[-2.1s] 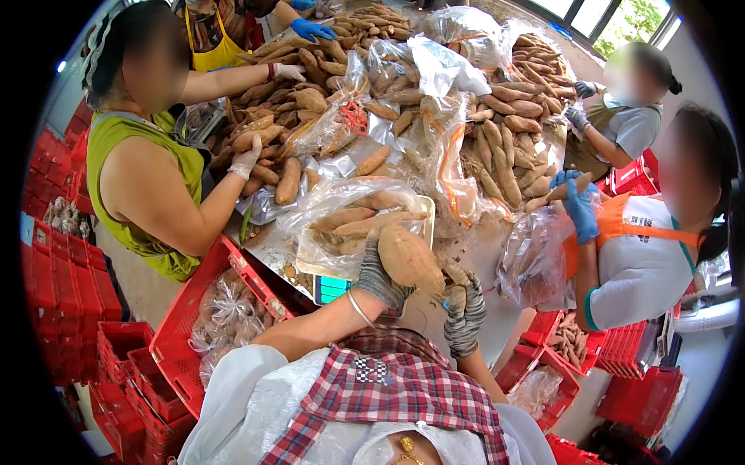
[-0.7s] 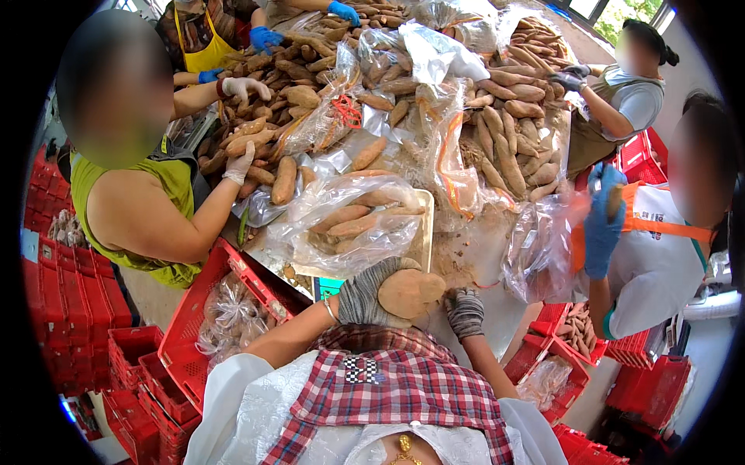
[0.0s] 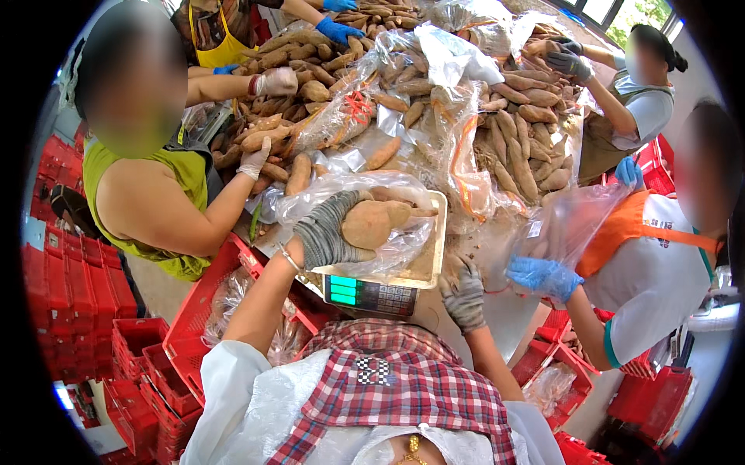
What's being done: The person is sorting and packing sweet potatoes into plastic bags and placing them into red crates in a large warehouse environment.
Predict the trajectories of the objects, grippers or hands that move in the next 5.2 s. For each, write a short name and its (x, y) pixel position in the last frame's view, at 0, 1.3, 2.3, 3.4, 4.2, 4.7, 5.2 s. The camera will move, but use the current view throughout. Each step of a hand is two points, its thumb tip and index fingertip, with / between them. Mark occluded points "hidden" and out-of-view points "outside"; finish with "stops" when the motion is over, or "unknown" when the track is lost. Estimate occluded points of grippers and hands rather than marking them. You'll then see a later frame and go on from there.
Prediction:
plump tan sweet potato: (371, 223) (396, 233) (365, 242) stops
thick orange sweet potato with blemishes: (299, 176) (299, 176) (294, 178) (261, 211) (343, 255) (350, 256) (355, 255)
left hand: (374, 260)/(373, 199) (384, 256)/(384, 225) (294, 190)/(280, 184) (227, 229)/(267, 189) (300, 283)/(370, 239) (337, 259)/(369, 229) (355, 262)/(379, 229)
right hand: (443, 280)/(453, 259) (440, 289)/(444, 273) (454, 285)/(458, 263) (464, 275)/(468, 255) (392, 280)/(385, 237) (380, 267)/(373, 239) (380, 262)/(383, 237)

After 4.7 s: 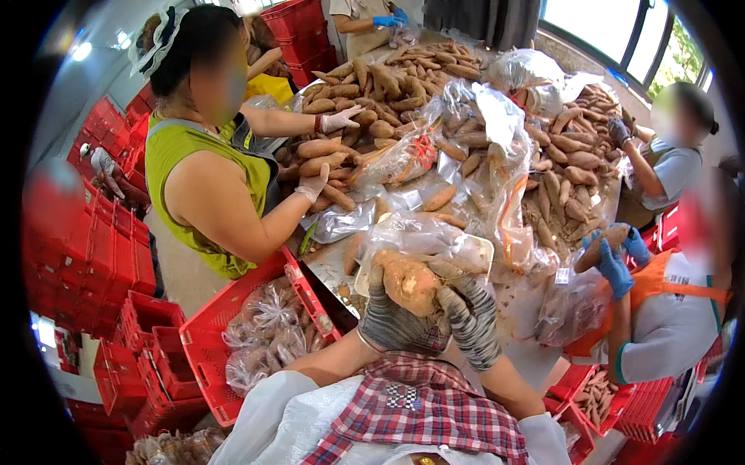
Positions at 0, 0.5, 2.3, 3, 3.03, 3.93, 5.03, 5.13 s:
reddish tapered sweet potato: hidden hidden hidden hidden hidden (333, 241) (451, 314) (467, 315)
left hand: (395, 284)/(428, 262) (414, 287)/(439, 263) (405, 320)/(428, 305) (329, 216)/(316, 209) (327, 212)/(312, 205) (315, 250)/(346, 253) (446, 299)/(467, 311) (460, 329)/(472, 303)
right hand: (440, 293)/(436, 269) (437, 290)/(442, 270) (566, 379)/(563, 377) (526, 340)/(524, 349) (526, 340)/(524, 349) (505, 307)/(509, 302) (515, 311)/(514, 305) (493, 321)/(490, 307)

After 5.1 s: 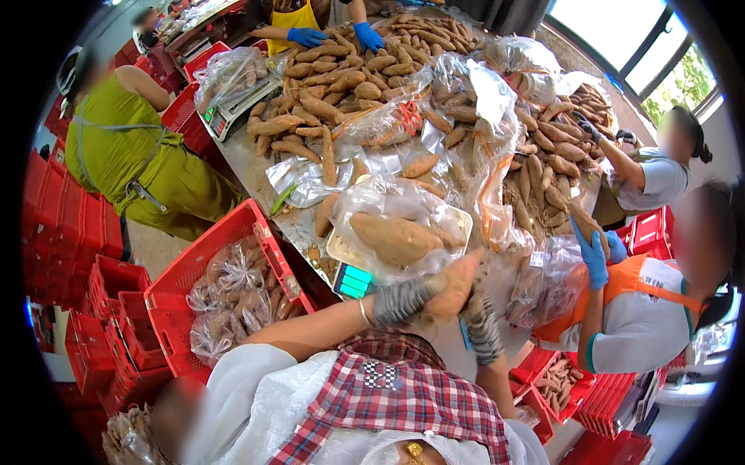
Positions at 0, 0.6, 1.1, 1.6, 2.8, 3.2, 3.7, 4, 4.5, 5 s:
plump tan sweet potato: (396, 238) (396, 238) (396, 238) (434, 195) hidden hidden hidden hidden hidden hidden
reddish tapered sweet potato: (454, 286) (426, 206) (390, 188) hidden hidden hidden hidden hidden hidden hidden
clear plastic bag of sweet potatoes: (398, 227) (396, 234) (401, 221) (414, 195) (423, 213) (424, 226) (416, 234) (419, 234) (414, 237) (411, 238)
left hand: (441, 301)/(452, 276) (397, 182)/(392, 168) (358, 144)/(366, 158) (275, 89)/(318, 79) (339, 204)/(395, 176) (397, 200)/(426, 166) (387, 222)/(419, 198) (387, 226)/(413, 204) (373, 206)/(398, 180) (369, 211)/(373, 209)
right hand: (471, 296)/(467, 282) (434, 232)/(440, 202) (460, 282)/(459, 268) (544, 242)/(545, 222) (424, 212)/(428, 200) (418, 247)/(414, 232) (447, 228)/(451, 210) (448, 229)/(449, 209) (422, 235)/(426, 215) (424, 250)/(419, 228)

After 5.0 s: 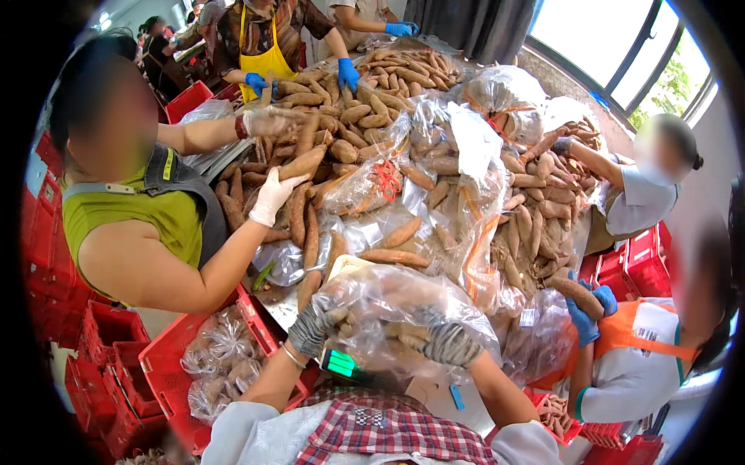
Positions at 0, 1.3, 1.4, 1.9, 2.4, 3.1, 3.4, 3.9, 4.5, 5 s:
long brown pointed sweet potato: hidden hidden hidden (339, 153) (336, 284) (409, 396) (409, 403) (430, 404) (441, 409) (442, 405)
small blue-handled knife: (455, 394) (455, 394) (455, 394) (455, 394) (455, 394) (455, 394) (453, 387) (481, 403) (479, 387) (451, 409)
left hand: (348, 310)/(353, 300) (362, 157)/(335, 146) (365, 157)/(336, 146) (339, 152)/(342, 155) (261, 290)/(327, 270) (379, 395)/(397, 370) (383, 402)/(406, 370) (407, 404)/(418, 374) (406, 412)/(424, 390) (421, 369)/(443, 393)
right hand: (407, 340)/(402, 315) (407, 313)/(407, 303) (406, 314)/(407, 302) (403, 315)/(406, 302) (463, 362)/(448, 364) (464, 383)/(476, 376) (454, 391)/(461, 385) (470, 395)/(472, 386) (476, 390)/(481, 389) (487, 370)/(477, 361)

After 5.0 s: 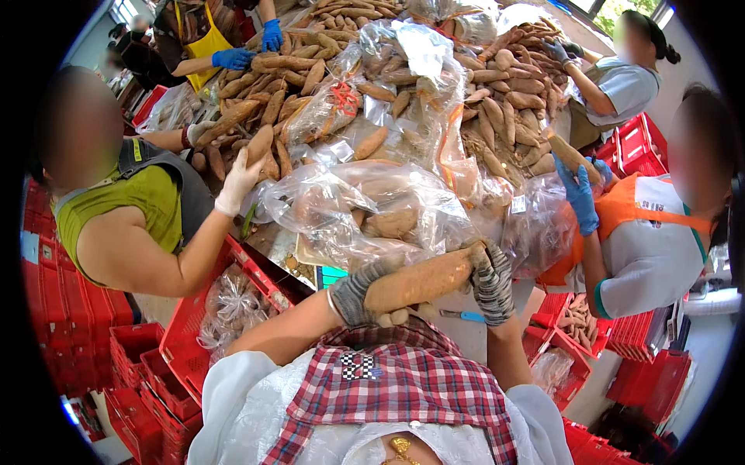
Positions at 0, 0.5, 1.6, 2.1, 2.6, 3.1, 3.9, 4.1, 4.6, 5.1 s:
long brown pointed sweet potato: (420, 280) (419, 274) (429, 267) (427, 267) (405, 222) (353, 229) (367, 218) stops
clear plastic bag of sweet potatoes: (367, 215) (367, 215) (367, 215) (367, 215) (355, 216) (354, 213) (351, 210) (366, 214) (364, 233) (369, 215)
left hand: (399, 254)/(434, 283) (387, 267)/(399, 254) (385, 264)/(408, 272) (390, 271)/(405, 283) (288, 208)/(282, 199) (242, 189)/(268, 194) (267, 192)/(281, 203) (339, 201)/(345, 206) (338, 203)/(343, 208) (313, 212)/(312, 202)
right hand: (476, 248)/(465, 245) (465, 260)/(458, 255) (467, 256)/(482, 231) (478, 244)/(465, 236) (450, 208)/(442, 204) (379, 243)/(386, 210) (427, 214)/(427, 207) (454, 157)/(450, 158) (484, 118)/(497, 105) (532, 149)/(533, 148)

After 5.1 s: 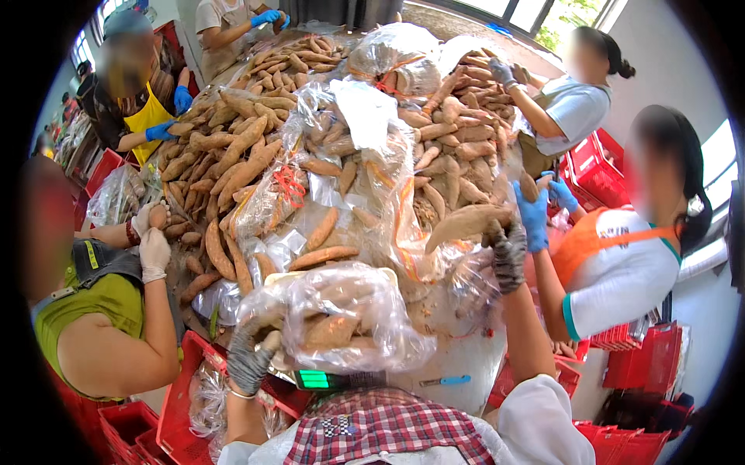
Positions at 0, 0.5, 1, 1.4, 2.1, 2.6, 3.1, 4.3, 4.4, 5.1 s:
long pale curved sweet potato: (468, 223) (440, 366) (405, 388) (403, 384) (396, 384) (413, 380) (420, 387) (375, 354) (375, 353) (386, 332)
small blue-handled knife: (447, 380) (447, 380) (447, 380) (447, 380) (457, 368) (449, 382) (442, 370) (430, 383) (427, 387) (436, 393)
left hand: (282, 335)/(278, 320) (404, 401)/(410, 374) (412, 410)/(405, 372) (378, 418)/(390, 382) (403, 403)/(403, 366) (420, 405)/(412, 362) (423, 411)/(424, 377) (343, 326)/(372, 323) (341, 326)/(370, 322) (301, 312)/(276, 298)
right hand: (494, 223)/(495, 219) (472, 354)/(464, 330) (424, 381)/(421, 367) (444, 350)/(449, 332) (446, 369)/(450, 357) (441, 385)/(447, 373) (437, 372)/(439, 359) (447, 370)/(429, 368) (441, 378)/(427, 372) (427, 339)/(416, 333)

